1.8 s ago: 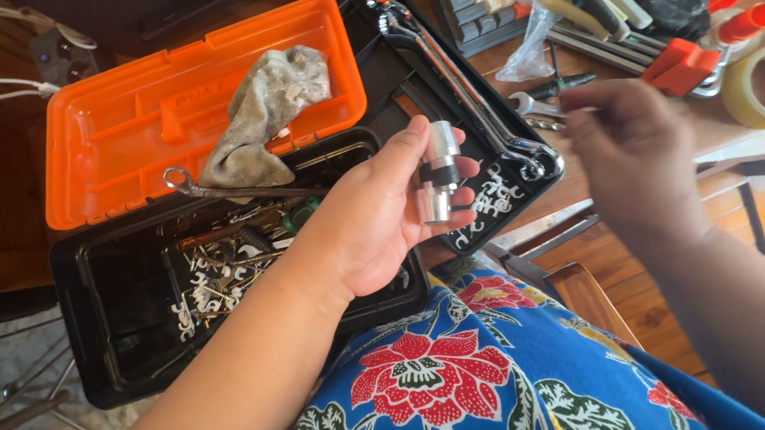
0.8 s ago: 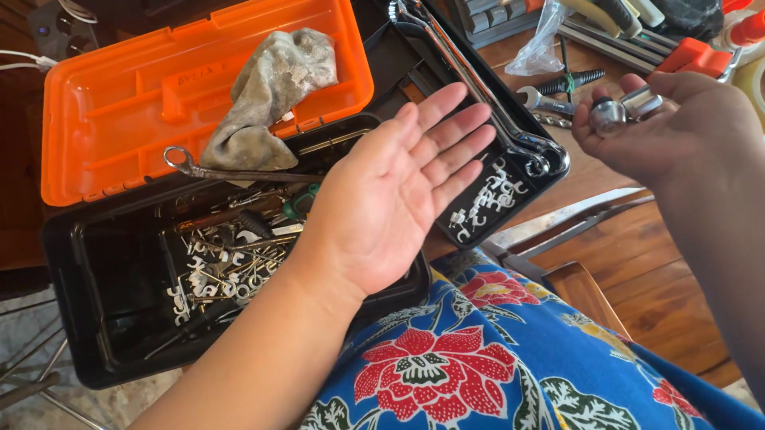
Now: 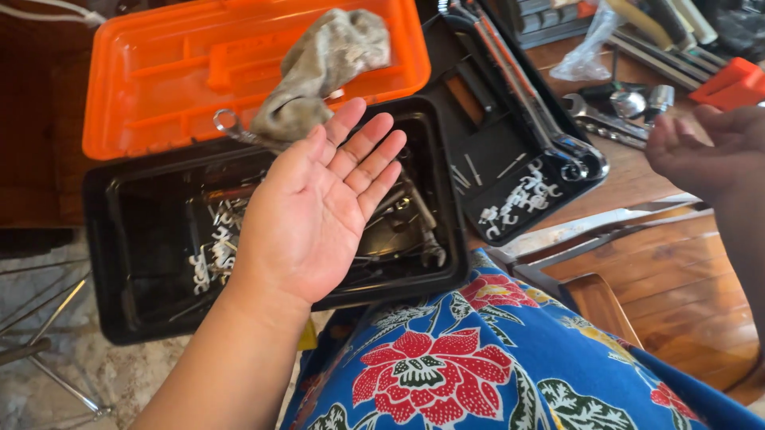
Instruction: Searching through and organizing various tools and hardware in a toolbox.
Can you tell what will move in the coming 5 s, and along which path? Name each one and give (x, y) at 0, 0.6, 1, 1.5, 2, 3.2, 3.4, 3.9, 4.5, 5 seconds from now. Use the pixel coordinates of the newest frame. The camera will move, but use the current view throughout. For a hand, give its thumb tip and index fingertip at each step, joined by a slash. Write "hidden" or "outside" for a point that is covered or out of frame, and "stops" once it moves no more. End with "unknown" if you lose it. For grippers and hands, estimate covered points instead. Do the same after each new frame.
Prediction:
small black-handled screwdriver: hidden hidden hidden hidden (299, 299) (447, 212) (473, 180) (485, 41) (455, 54) hidden
bunch of hand tools with green, yellow and black handles: (392, 205) (392, 205) (405, 199) (400, 204) (369, 212) stops
left hand: (317, 130)/(364, 109) (234, 209)/(266, 193) (256, 230)/(268, 206) (261, 313)/(267, 298) (263, 306)/(272, 280) (344, 218)/(361, 202) (351, 217)/(369, 201) (342, 206)/(356, 185) (356, 195)/(369, 179) (266, 221)/(262, 203)
right hand: (703, 118)/(693, 114) (398, 215)/(379, 207) (350, 257)/(304, 214) (355, 244)/(310, 209) (295, 317)/(289, 294) (438, 179)/(405, 185) (490, 172)/(444, 137) (491, 56)/(477, 33) (468, 42)/(442, 21) (452, 158)/(427, 159)

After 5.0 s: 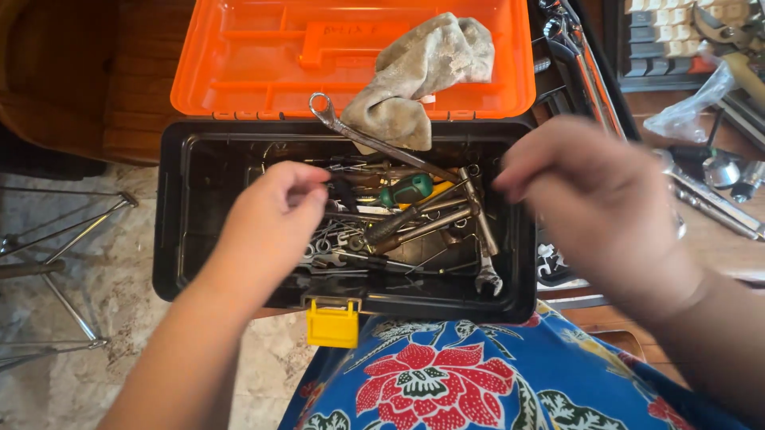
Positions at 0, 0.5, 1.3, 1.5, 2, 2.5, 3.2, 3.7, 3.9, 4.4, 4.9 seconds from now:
bunch of hand tools with green, yellow and black handles: (416, 208) (434, 193) (408, 226) (400, 225) (385, 207) (354, 239) (361, 235) stops
left hand: (324, 195)/(321, 177) (266, 236)/(289, 192) (275, 247)/(289, 234) (279, 249)/(290, 241) (282, 200)/(288, 176) (277, 233)/(286, 199) (285, 272)/(288, 231) (314, 263)/(320, 249) (322, 269)/(325, 254) (330, 257)/(330, 258) (324, 236)/(332, 254)
right hand: (539, 181)/(515, 175) (403, 247)/(358, 205) (423, 272)/(408, 246) (423, 272)/(412, 245) (425, 228)/(425, 208) (421, 228)/(410, 212) (348, 264)/(331, 242) (349, 269)/(339, 247) (347, 267)/(341, 249) (345, 267)/(334, 259) (341, 251)/(333, 241)

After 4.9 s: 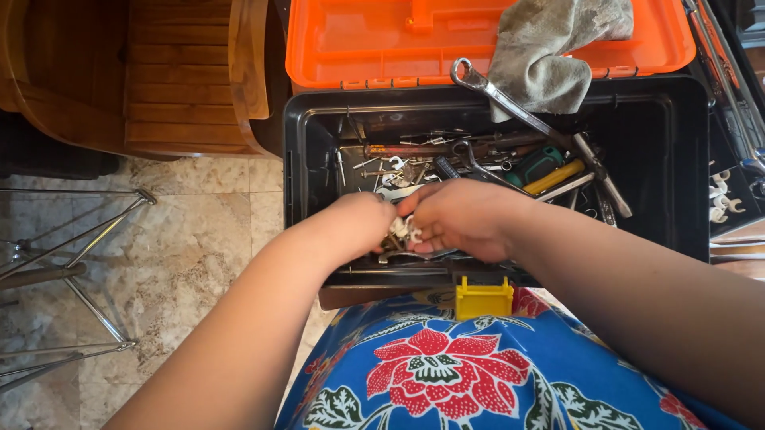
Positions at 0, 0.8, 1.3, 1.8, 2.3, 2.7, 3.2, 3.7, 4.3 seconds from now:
handful of nails, clips and small hardware: (402, 232) (464, 191) (481, 190) (479, 190) (459, 190) (471, 202) (474, 190) (444, 185) (447, 191)
bunch of white cable clips: hidden hidden (532, 174) (533, 187) (530, 191) (515, 182) (495, 170) (474, 158) hidden
left hand: (388, 212)/(391, 232) (454, 146)/(473, 159) (466, 149)/(496, 158) (464, 150)/(489, 158) (446, 159)/(476, 163) (462, 165)/(490, 169) (454, 145)/(494, 148) (419, 138)/(465, 153) (404, 133)/(470, 155)
right hand: (413, 225)/(399, 217) (486, 187)/(467, 168) (548, 158)/(523, 146) (535, 170)/(498, 164) (531, 173)/(502, 168) (485, 197)/(470, 182) (485, 181)/(477, 169) (490, 160)/(481, 165) (464, 174)/(457, 166)

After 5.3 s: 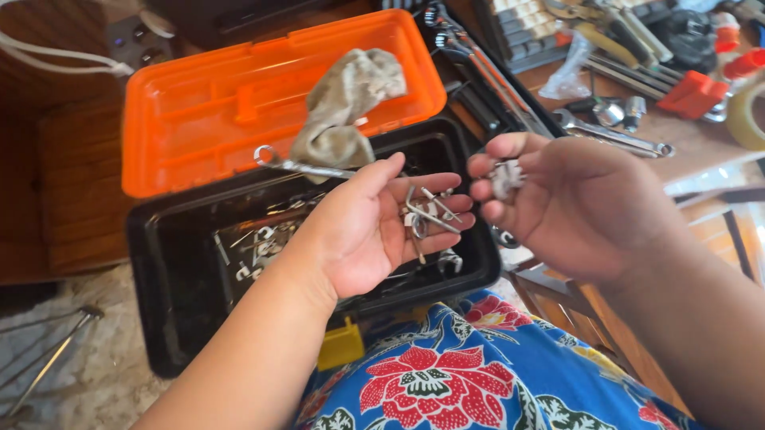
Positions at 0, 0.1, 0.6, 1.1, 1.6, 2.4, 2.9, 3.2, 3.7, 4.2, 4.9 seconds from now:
handful of nails, clips and small hardware: (427, 215) (447, 206) (491, 196) (491, 199) (386, 180) (361, 224) (346, 249) (340, 256) (334, 272) (339, 271) (343, 278)
bunch of white cable clips: (506, 178) (545, 171) (540, 184) (535, 197) (531, 209) stops
few white cable clips: hidden hidden hidden hidden hidden hidden (346, 239) (356, 231) (346, 230) (336, 228) (338, 240)
left hand: (395, 154)/(455, 182) (426, 148)/(479, 176) (480, 141)/(523, 170) (479, 145)/(522, 173) (375, 142)/(400, 148) (293, 184)/(356, 189) (294, 213)/(355, 216) (289, 219)/(350, 220) (291, 224)/(344, 239) (290, 228)/(352, 239) (305, 238)/(346, 243)
right hand: (532, 151)/(506, 151) (567, 150)/(546, 143) (531, 219)/(518, 214) (523, 247)/(492, 226) (564, 171)/(541, 155) (346, 259)/(319, 245) (346, 235)/(325, 220) (352, 219)/(330, 211) (338, 273)/(324, 260) (336, 245)/(334, 233) (344, 272)/(326, 267)

